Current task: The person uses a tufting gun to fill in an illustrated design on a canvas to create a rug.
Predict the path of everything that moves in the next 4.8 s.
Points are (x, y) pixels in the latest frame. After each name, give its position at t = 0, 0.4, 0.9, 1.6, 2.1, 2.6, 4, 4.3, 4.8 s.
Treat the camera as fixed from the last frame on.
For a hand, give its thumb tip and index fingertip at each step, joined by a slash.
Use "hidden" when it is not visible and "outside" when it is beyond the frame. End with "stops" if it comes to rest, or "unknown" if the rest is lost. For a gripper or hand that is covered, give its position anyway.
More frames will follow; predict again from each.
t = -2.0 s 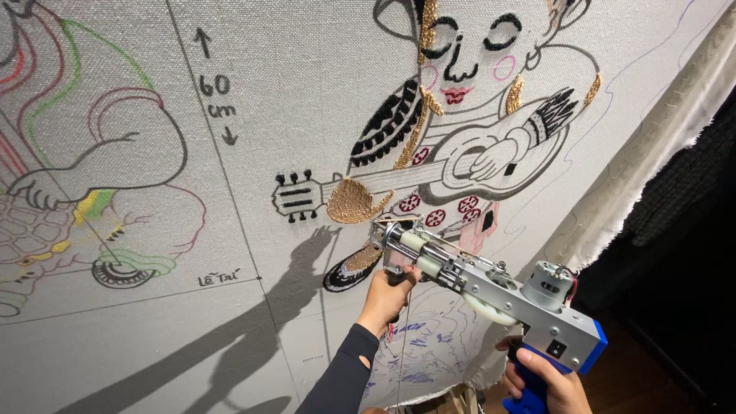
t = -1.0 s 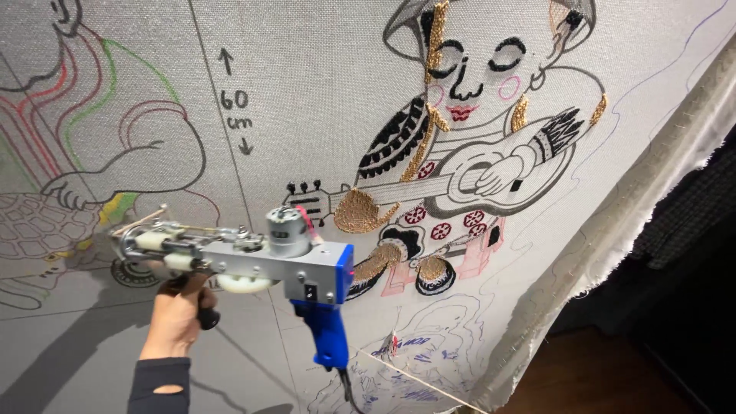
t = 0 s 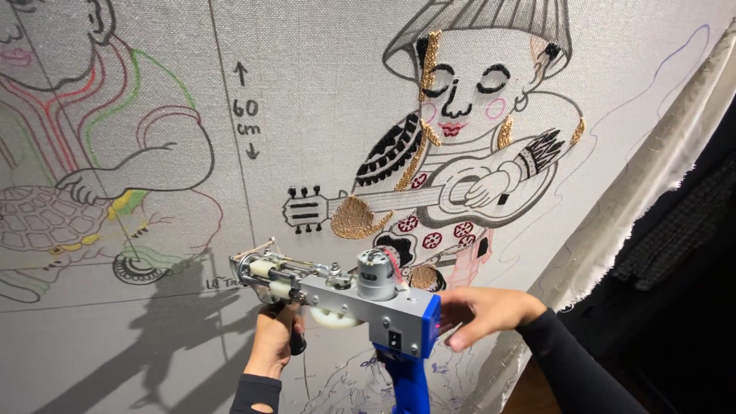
silver and blue tufting gun: (351, 305) (434, 281) (497, 300) (493, 298) (490, 295) (457, 298) (442, 285) (444, 282) (477, 310)
tan yarn strand: (396, 354) (384, 328) hidden hidden hidden hidden hidden hidden hidden
left hand: (297, 301)/(296, 312) (358, 276)/(362, 277) (422, 280)/(418, 290) (428, 279)/(428, 284) (427, 276)/(423, 283) (411, 265)/(405, 274) (403, 247)/(399, 255) (401, 249)/(399, 252) (417, 270)/(414, 270)
right hand: (456, 345)/(418, 312) (466, 333)/(450, 332) (510, 351)/(497, 348) (497, 344)/(490, 343) (494, 340)/(488, 339) (453, 337)/(457, 327) (428, 315)/(433, 319) (429, 312)/(435, 315) (472, 353)/(470, 337)

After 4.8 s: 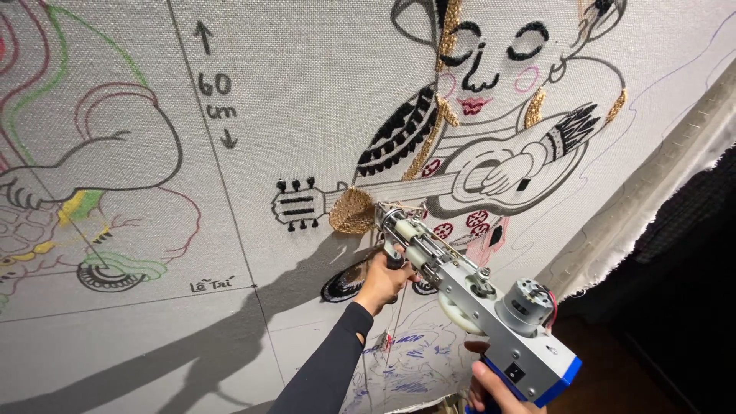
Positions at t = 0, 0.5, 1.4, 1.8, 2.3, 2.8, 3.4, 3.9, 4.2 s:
silver and blue tufting gun: (481, 315) (495, 325) (468, 311) (446, 297) (441, 295) (440, 288) (467, 305) (527, 329) (537, 325)
left hand: (413, 265)/(409, 265) (427, 279)/(419, 279) (413, 277)/(408, 275) (399, 261)/(396, 264) (398, 254)/(399, 247) (397, 245)/(393, 246) (408, 258)/(401, 255) (445, 282)/(446, 277) (386, 223)/(372, 218)
right hand: (474, 368)/(471, 346) (491, 378)/(487, 359) (465, 366)/(462, 349) (436, 345)/(441, 331) (430, 339)/(438, 335) (433, 335)/(441, 329) unknown

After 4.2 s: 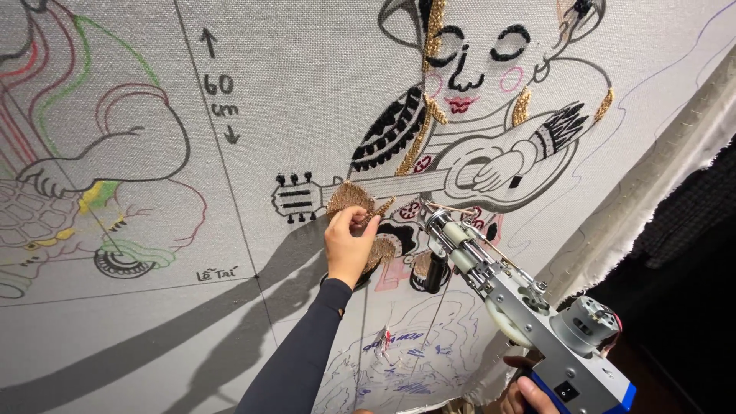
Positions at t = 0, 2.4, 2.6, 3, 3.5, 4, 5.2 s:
silver and blue tufting gun: (531, 324) hidden hidden hidden (512, 319) stops
left hand: (379, 219)/(366, 215) (377, 199)/(371, 200) (375, 197)/(369, 200) (373, 199)/(368, 203) (376, 197)/(368, 198) (375, 197)/(371, 201) (378, 220)/(375, 224)

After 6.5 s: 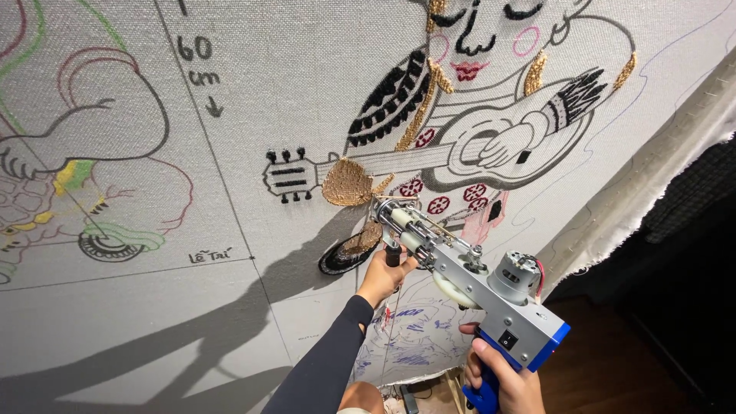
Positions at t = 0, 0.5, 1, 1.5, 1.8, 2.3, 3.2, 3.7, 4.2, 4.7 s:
silver and blue tufting gun: (474, 290) (472, 291) (481, 295) (477, 292) (467, 287) (430, 277) (428, 269) (430, 264) (446, 273) (501, 299)
left hand: (416, 260)/(409, 257) (411, 260)/(406, 257) (413, 262)/(413, 260) (413, 259)/(412, 258) (410, 254)/(406, 257) (389, 244)/(384, 247) (388, 234)/(383, 237) (390, 225)/(385, 229) (397, 236)/(389, 238) (430, 256)/(423, 257)
right hand: (476, 341)/(466, 329) (472, 344)/(466, 330) (485, 350)/(473, 334) (480, 345)/(469, 331) (466, 339)/(460, 325) (424, 327)/(426, 314) (423, 315)/(425, 309) (424, 310)/(427, 306) (439, 328)/(440, 311) (497, 362)/(485, 336)

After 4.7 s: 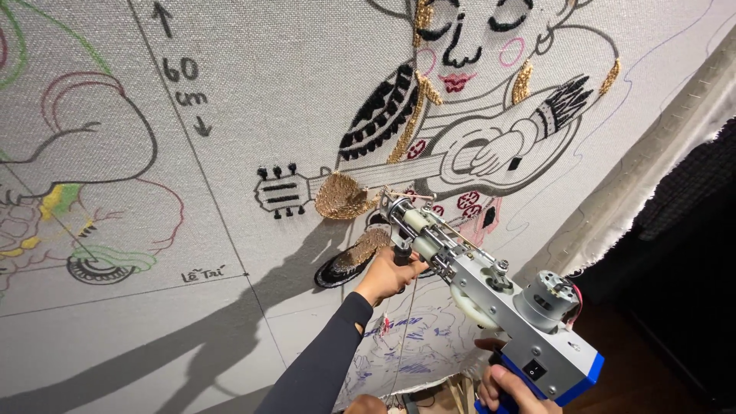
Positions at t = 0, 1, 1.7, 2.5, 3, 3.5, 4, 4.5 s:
silver and blue tufting gun: (497, 306) (475, 303) (429, 291) (423, 278) (429, 273) (432, 269) (499, 301) (530, 314)
left hand: (425, 265)/(418, 266) (411, 273)/(406, 272) (388, 255)/(385, 261) (384, 245)/(381, 248) (386, 238)/(380, 242) (388, 235)/(380, 238) (423, 264)/(422, 260) (390, 223)/(371, 219)
right hand: (494, 371)/(482, 345) (476, 365)/(466, 346) (425, 345)/(430, 327) (421, 328)/(423, 324) (427, 324)/(428, 317) (430, 325)/(429, 314) (504, 367)/(487, 343) (538, 378)/(516, 353)

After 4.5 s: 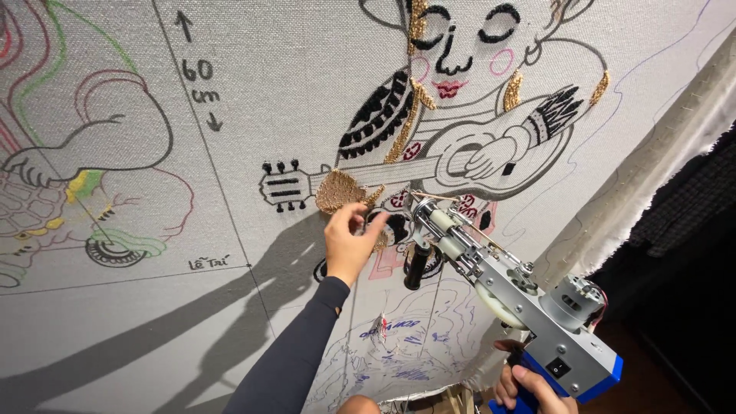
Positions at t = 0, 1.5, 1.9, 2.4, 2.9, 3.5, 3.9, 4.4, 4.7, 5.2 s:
silver and blue tufting gun: (515, 308) (501, 302) (492, 288) (459, 270) (269, 245) (316, 258) (335, 261) (355, 255) (363, 245) (374, 239)
tan yarn strand: (431, 322) (431, 322) (431, 322) (385, 312) (429, 322) (396, 202) (251, 413) (251, 413) hidden hidden
left hand: (384, 217)/(366, 214) (414, 280)/(402, 255) (406, 260)/(408, 265) (373, 262)/(374, 264) (212, 263)/(212, 273) (256, 272)/(254, 283) (271, 276)/(273, 278) (288, 270)/(295, 268) (296, 261)/(302, 256) (302, 257)/(306, 256)
right hand: (519, 369)/(501, 346) (509, 366)/(491, 346) (526, 366)/(483, 328) (386, 351)/(397, 361) (558, 340)/(560, 341) (402, 147)/(392, 159) (406, 285)/(398, 270) (436, 327)/(401, 292) (429, 308)/(399, 284) (417, 285)/(404, 282)

